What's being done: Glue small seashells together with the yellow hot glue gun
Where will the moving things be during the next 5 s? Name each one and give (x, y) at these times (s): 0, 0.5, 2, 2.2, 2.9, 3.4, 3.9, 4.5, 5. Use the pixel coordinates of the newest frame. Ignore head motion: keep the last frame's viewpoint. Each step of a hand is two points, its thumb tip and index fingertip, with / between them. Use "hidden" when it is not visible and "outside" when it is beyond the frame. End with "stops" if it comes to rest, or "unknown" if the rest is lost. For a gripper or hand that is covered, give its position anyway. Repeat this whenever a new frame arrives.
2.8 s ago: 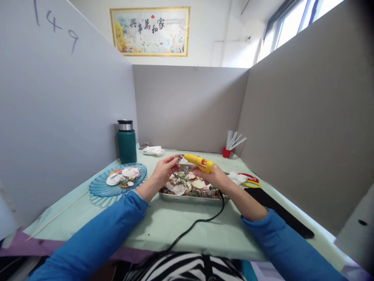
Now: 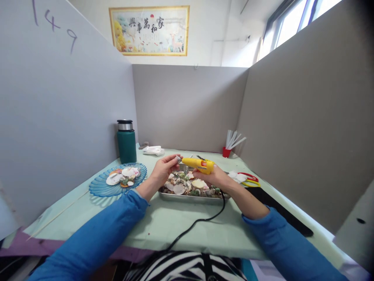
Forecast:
yellow hot glue gun: (199, 165) (200, 165) (200, 164) (200, 176) (196, 183) stops
small glued seashell cluster: (178, 159) (179, 161) (177, 158) (177, 159) (188, 167) stops
left hand: (179, 160)/(181, 156) (180, 160)/(181, 157) (178, 158)/(177, 156) (178, 159)/(178, 157) (187, 167)/(188, 164) (187, 167)/(187, 165) (189, 167)/(187, 166) (190, 169)/(185, 169) (190, 171)/(184, 169)
right hand: (194, 174)/(195, 175) (194, 174)/(196, 175) (195, 173)/(197, 172) (200, 184)/(203, 179) (193, 171)/(188, 166) (192, 171)/(190, 168) stops

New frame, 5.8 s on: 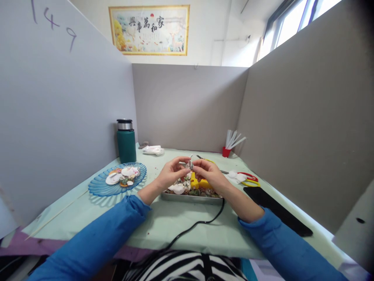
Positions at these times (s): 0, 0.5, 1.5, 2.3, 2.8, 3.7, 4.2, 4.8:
left hand: (191, 171)/(190, 161) (192, 172)/(190, 164) (192, 170)/(188, 164) (192, 171)/(191, 165) (191, 171)/(191, 167) (191, 171)/(189, 167) (191, 171)/(189, 167) (187, 165)/(190, 164)

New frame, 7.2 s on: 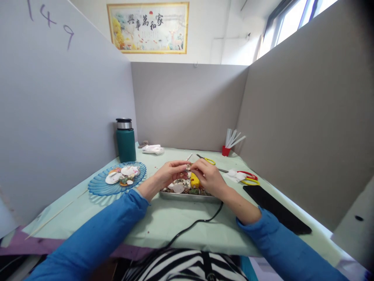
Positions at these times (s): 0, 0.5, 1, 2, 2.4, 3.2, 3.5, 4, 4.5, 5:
yellow hot glue gun: (195, 180) (195, 180) (198, 181) (205, 153) (203, 157) (199, 162) stops
small glued seashell cluster: (188, 166) (188, 166) (184, 165) (182, 162) (181, 159) stops
left hand: (187, 168)/(191, 164) (187, 168)/(191, 165) (182, 161)/(183, 158) (181, 161)/(180, 157) stops
right hand: (194, 169)/(191, 171) (193, 169)/(190, 172) (201, 187)/(204, 179) (202, 159)/(205, 165) (199, 165)/(202, 168) (196, 170)/(196, 168) stops

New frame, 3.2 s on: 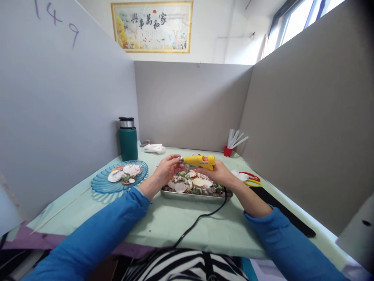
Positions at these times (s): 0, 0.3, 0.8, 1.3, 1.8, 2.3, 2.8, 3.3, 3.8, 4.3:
yellow hot glue gun: (201, 162) (202, 161) (199, 162) (200, 163) (200, 162) (201, 161) (200, 162) (201, 173) (199, 182) (199, 182)
small glued seashell cluster: (181, 161) (182, 161) (181, 161) (181, 161) (181, 161) (182, 161) (181, 161) (181, 161) (190, 171) (191, 170)
left hand: (181, 159)/(180, 156) (182, 159)/(180, 157) (182, 159)/(179, 157) (182, 159)/(179, 157) (182, 159)/(180, 156) (181, 160)/(180, 157) (181, 159)/(180, 156) (181, 160)/(179, 157) (190, 169)/(192, 166) (193, 169)/(192, 166)
right hand: (198, 170)/(198, 168) (198, 168)/(198, 167) (197, 170)/(199, 171) (197, 170)/(198, 170) (198, 169)/(199, 169) (198, 169)/(199, 168) (197, 170)/(200, 170) (202, 179)/(202, 173) (194, 172)/(191, 166) (192, 173)/(190, 170)

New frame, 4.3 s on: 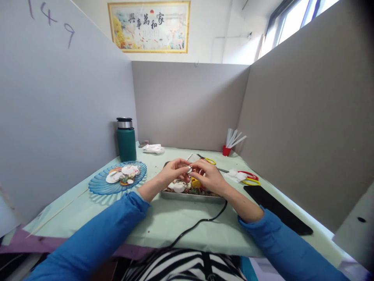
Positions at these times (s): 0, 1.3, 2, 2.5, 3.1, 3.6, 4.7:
small glued seashell cluster: (189, 170) (191, 168) (190, 162) (191, 164) (191, 169) (190, 166) (125, 170)
left hand: (192, 169)/(191, 166) (190, 170)/(190, 172) (191, 168)/(189, 162) (192, 169)/(192, 163) (192, 172)/(195, 167) (193, 171)/(193, 167) (179, 165)/(177, 167)
right hand: (191, 173)/(188, 170) (191, 172)/(190, 169) (193, 169)/(192, 163) (196, 167)/(193, 168) (193, 169)/(192, 171) (198, 166)/(193, 166) (199, 174)/(201, 176)

